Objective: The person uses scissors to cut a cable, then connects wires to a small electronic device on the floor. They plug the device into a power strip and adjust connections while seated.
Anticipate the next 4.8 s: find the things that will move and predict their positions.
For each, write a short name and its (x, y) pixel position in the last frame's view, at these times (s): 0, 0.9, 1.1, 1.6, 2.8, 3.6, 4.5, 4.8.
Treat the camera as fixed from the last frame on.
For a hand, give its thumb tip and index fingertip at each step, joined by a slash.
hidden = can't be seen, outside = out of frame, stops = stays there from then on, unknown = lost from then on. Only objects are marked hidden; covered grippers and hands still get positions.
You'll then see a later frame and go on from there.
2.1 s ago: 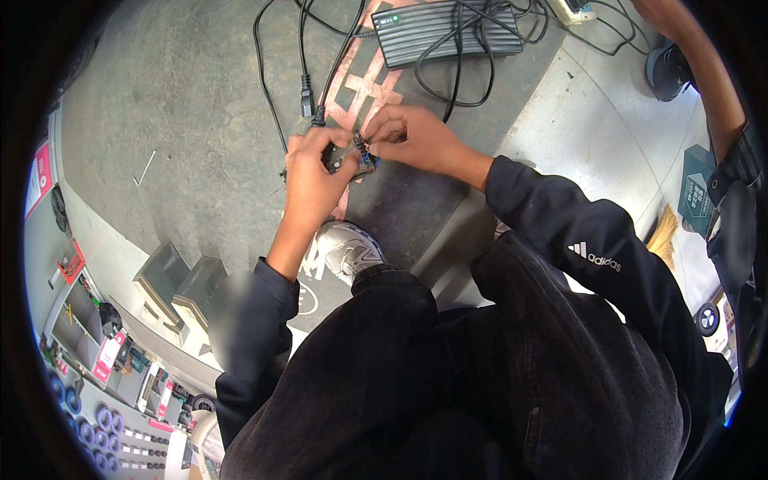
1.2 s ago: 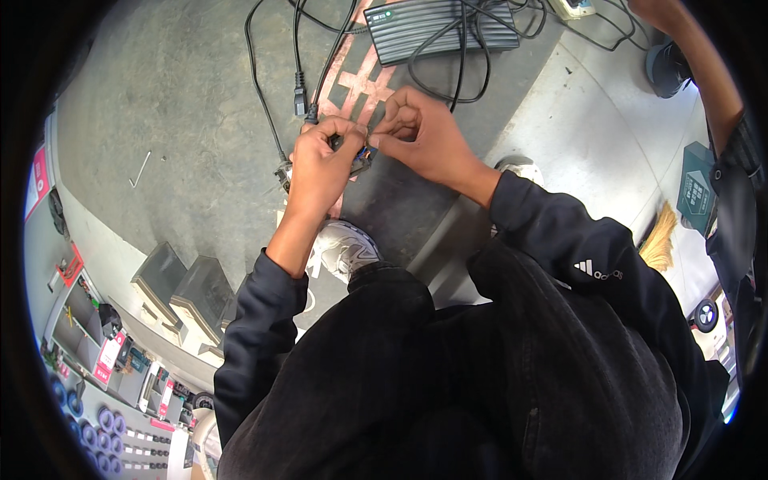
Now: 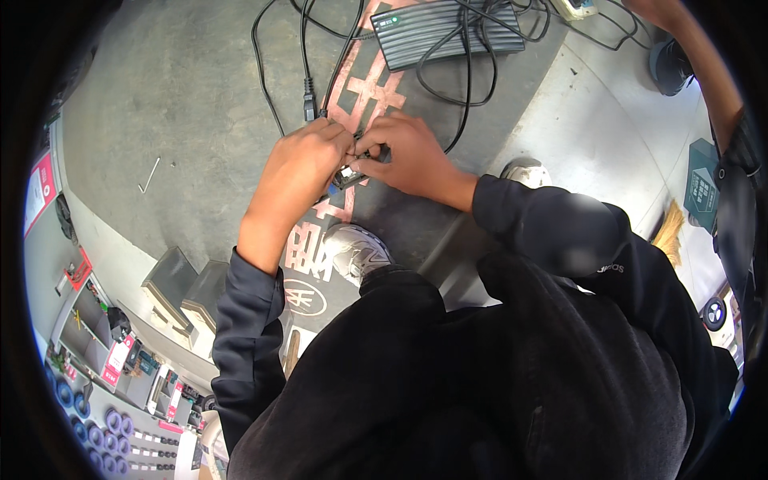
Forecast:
open charger with exposed circuit board: (343, 175) (324, 162) (333, 159) (337, 148) (337, 150) (329, 138) stops
thin short wire: (355, 156) (354, 153) (359, 157) (373, 166) (365, 146) (347, 155) (348, 164) (347, 158)
left hand: (344, 154)/(341, 150) (255, 91)/(244, 91) (329, 149)/(320, 133) (345, 145)/(341, 141) (362, 150)/(359, 145) (341, 154)/(344, 157) (335, 160)/(338, 166) (325, 161)/(334, 144)
right hand: (355, 168)/(361, 158) (357, 159)/(363, 159) (370, 145)/(368, 136) (380, 174)/(380, 164) (370, 150)/(368, 149) (354, 157)/(351, 151) (355, 165)/(356, 159) (354, 164)/(357, 156)

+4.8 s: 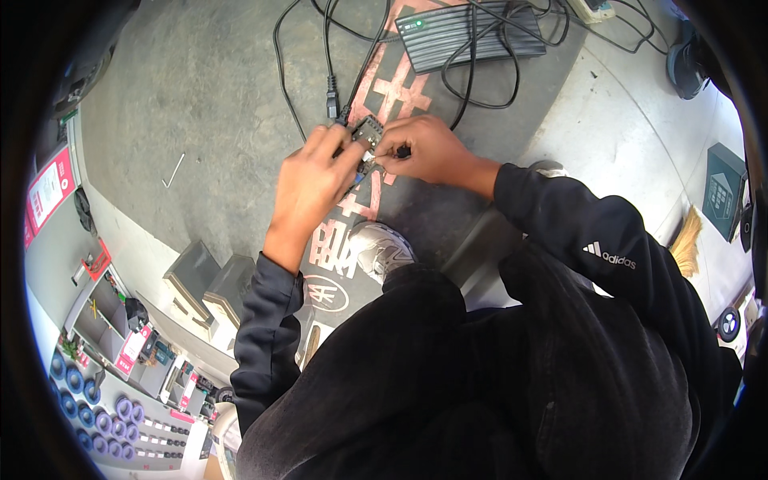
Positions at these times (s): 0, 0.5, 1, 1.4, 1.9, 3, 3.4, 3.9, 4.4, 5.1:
left hand: (353, 159)/(362, 144) (370, 163)/(368, 159) (357, 162)/(361, 140) (356, 171)/(382, 149) (364, 166)/(368, 157) (356, 163)/(370, 149) (371, 154)/(370, 165) (362, 167)/(366, 159) (361, 166)/(373, 157) (360, 154)/(363, 143)

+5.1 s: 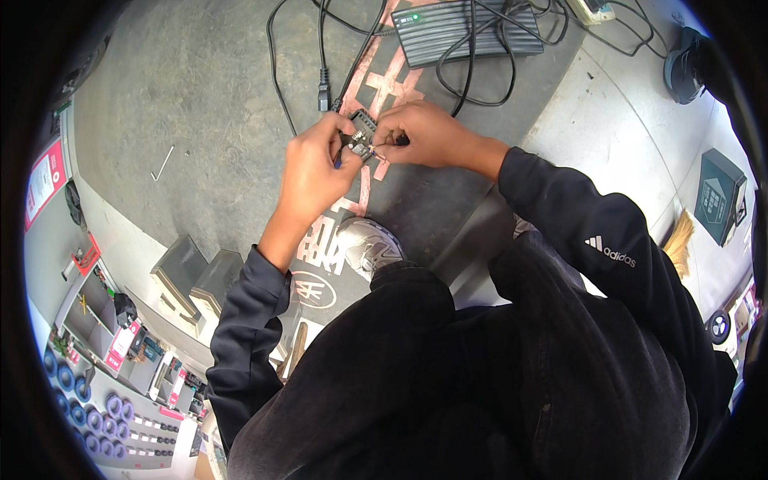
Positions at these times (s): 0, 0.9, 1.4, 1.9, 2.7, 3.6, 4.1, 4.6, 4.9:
left hand: (350, 148)/(353, 137) (370, 152)/(372, 156) (353, 156)/(368, 141) (359, 160)/(365, 154) (360, 154)/(371, 140) (373, 156)/(365, 153) (361, 161)/(365, 154) (371, 159)/(375, 161) (332, 147)/(342, 158)
right hand: (381, 154)/(385, 148) (384, 155)/(386, 148) (386, 154)/(388, 149) (388, 156)/(387, 149) (381, 154)/(381, 149) (387, 158)/(387, 151) (386, 157)/(386, 150) (384, 161)/(387, 152) (417, 148)/(399, 117)

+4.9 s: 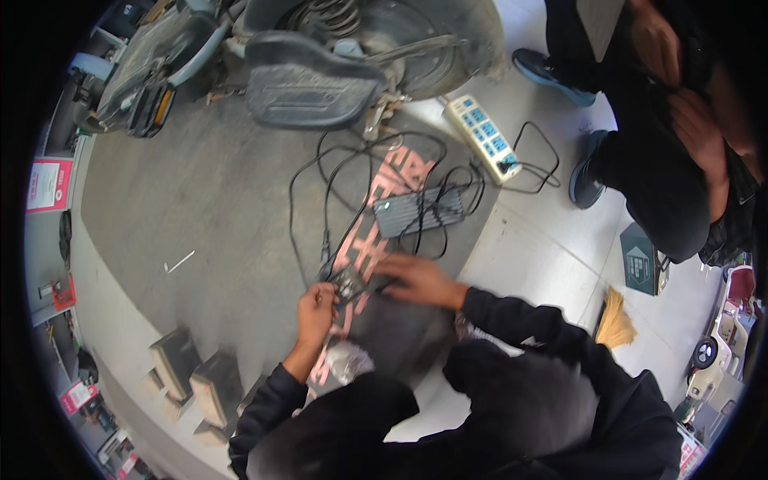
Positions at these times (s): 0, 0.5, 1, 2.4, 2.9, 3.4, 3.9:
left hand: (329, 287)/(336, 296) outside unknown
right hand: (387, 291)/(376, 271) (573, 378)/(569, 362) outside outside outside unknown

